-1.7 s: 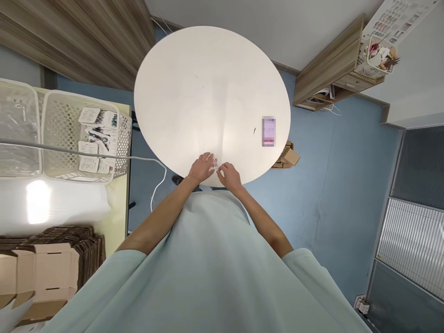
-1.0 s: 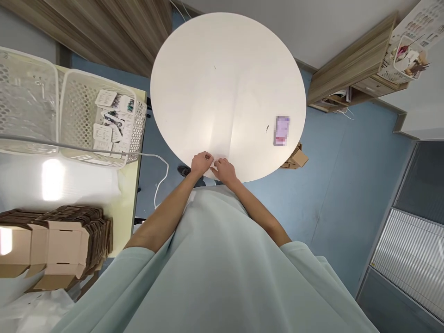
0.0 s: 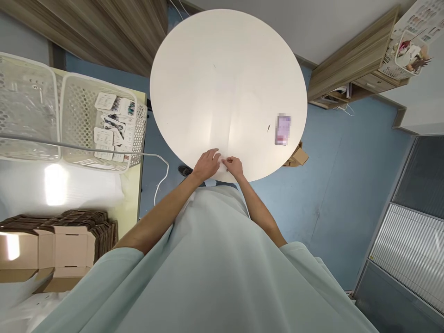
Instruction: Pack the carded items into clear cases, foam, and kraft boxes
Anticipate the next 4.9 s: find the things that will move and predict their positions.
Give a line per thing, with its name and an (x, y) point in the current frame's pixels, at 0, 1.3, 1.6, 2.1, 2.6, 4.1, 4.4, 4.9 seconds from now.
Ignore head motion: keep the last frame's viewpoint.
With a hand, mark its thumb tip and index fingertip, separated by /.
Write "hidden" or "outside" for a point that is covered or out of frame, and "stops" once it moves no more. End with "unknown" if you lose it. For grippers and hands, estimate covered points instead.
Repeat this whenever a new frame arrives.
white foam wrap sheet: (222, 128) (215, 134) (215, 134) (218, 138) (216, 143) (216, 153) (214, 145) (214, 142)
left hand: (219, 162)/(221, 154) (215, 157)/(207, 143) (210, 154)/(202, 140) (216, 156)/(218, 142) (215, 160)/(214, 155) (217, 170)/(215, 158) (212, 156)/(209, 158) (211, 154)/(212, 143)
right hand: (222, 160)/(224, 162) (223, 149)/(225, 148) (224, 147)/(226, 144) (222, 155)/(219, 146) (222, 160)/(222, 154) (222, 170)/(220, 160) (222, 156)/(223, 154) (219, 155)/(215, 145)

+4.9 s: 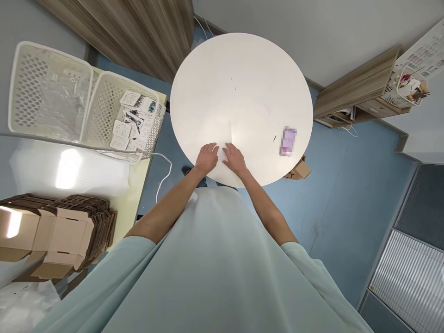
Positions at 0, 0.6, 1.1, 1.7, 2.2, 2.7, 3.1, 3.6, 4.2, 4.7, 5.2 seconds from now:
white foam wrap sheet: (221, 146) (223, 158) (223, 149) (215, 155) (202, 154) stops
kraft mailer box: (53, 235) (53, 235) (53, 235) (53, 235) (53, 235) (53, 235) (53, 235) (55, 229) (53, 228) (54, 226) outside
left hand: (217, 157)/(219, 146) (217, 172)/(220, 165) (220, 155)/(218, 150) (210, 158)/(210, 155) (194, 160)/(195, 152) (179, 172)/(179, 166) (138, 188)/(139, 178) (92, 228)/(94, 219) (90, 229)/(99, 226) (84, 234)/(96, 228) outside
right hand: (225, 158)/(222, 149) (222, 173)/(222, 165) (227, 153)/(225, 148) (221, 162)/(219, 158) (207, 159)/(205, 157) (207, 171)/(205, 171) (169, 187)/(169, 186) (85, 231)/(86, 231) (84, 235)/(86, 235) (112, 227)/(113, 222) (94, 234)/(93, 228)

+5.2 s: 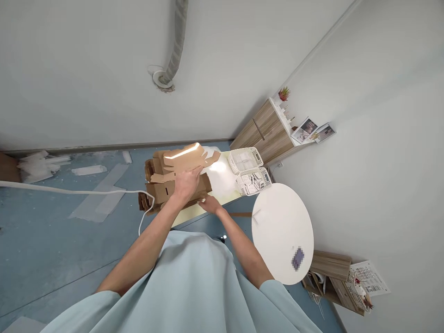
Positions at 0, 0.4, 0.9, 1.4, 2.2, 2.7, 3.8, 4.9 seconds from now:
kraft mailer box: (186, 164) (245, 170) (287, 217) (277, 233) (274, 232) (274, 235) stops
left hand: (198, 173)/(204, 168) (246, 186)/(255, 185) (276, 233)/(283, 239) (267, 246)/(272, 252) (263, 236)/(266, 232) (262, 234)/(268, 225) (263, 227)/(260, 227) (264, 234)/(263, 232)
right hand: (198, 201)/(197, 198) (275, 184)/(271, 189) (301, 241)/(296, 244) (287, 255)/(281, 259) (279, 239)/(280, 237) (267, 250)/(281, 241) (267, 251)/(279, 240) (274, 251)/(282, 245)

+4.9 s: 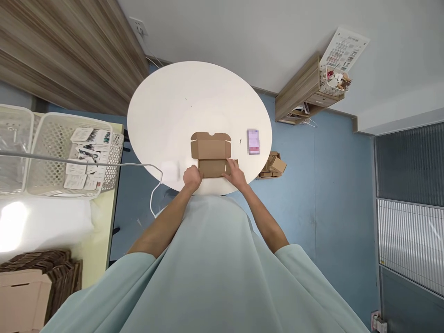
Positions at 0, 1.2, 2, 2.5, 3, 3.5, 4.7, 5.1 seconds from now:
white foam wrap sheet: (171, 171) (171, 171) (173, 170) (161, 173) (161, 171) (195, 172) (213, 166) (213, 164)
left hand: (199, 174)/(198, 173) (199, 173)/(197, 173) (181, 170)/(176, 167) (172, 174)/(163, 173) (176, 172)/(169, 171) (198, 166)/(191, 166) (205, 167)/(205, 165) (201, 151)/(190, 138)
right hand: (224, 173)/(226, 158) (225, 169)/(225, 171) (224, 167)/(226, 171) (208, 169)/(210, 174) (206, 172)/(207, 176) (214, 161)/(214, 160) (221, 164)/(220, 163) (227, 146)/(234, 141)

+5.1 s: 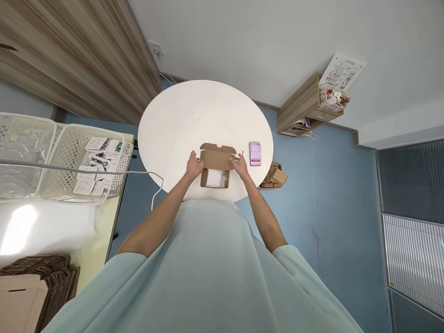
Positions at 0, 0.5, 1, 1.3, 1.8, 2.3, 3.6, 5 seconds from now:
kraft mailer box: (216, 168) (218, 162) (218, 167) (219, 168) (216, 174) (217, 174) (221, 177) (224, 181)
left hand: (205, 161)/(195, 149) (205, 158)/(200, 143) (206, 175)/(204, 160) (203, 174)/(204, 162) (201, 186)/(204, 177) (202, 183)/(203, 177) (207, 173)/(206, 174) (213, 185)/(211, 185)
right hand: (230, 157)/(237, 152) (232, 155)/(236, 147) (231, 177)/(232, 165) (232, 177)/(233, 168) (229, 188)/(228, 180) (229, 186)/(227, 182) (234, 176)/(233, 179) (235, 188)/(236, 187)

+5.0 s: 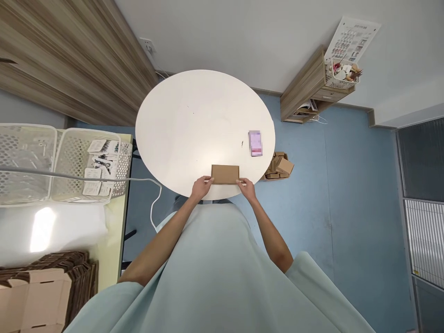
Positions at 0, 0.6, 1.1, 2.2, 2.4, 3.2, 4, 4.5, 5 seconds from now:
kraft mailer box: (225, 174) (226, 178) (245, 186) (292, 181) (291, 174) (282, 162) stops
left hand: (213, 178)/(213, 179) (215, 182)/(212, 182) (236, 198)/(233, 196) (289, 183)/(289, 181) (290, 177)/(290, 176) (289, 172)/(285, 172) (277, 175)/(274, 172) (237, 196)/(235, 190) (186, 212)/(186, 204)
right hand: (237, 180)/(238, 179) (237, 185)/(241, 185) (259, 201)/(261, 197) (311, 187)/(310, 187) (311, 178)/(310, 179) (305, 167)/(304, 166) (288, 167)/(289, 167) (249, 189)/(250, 185) (196, 200)/(198, 195)

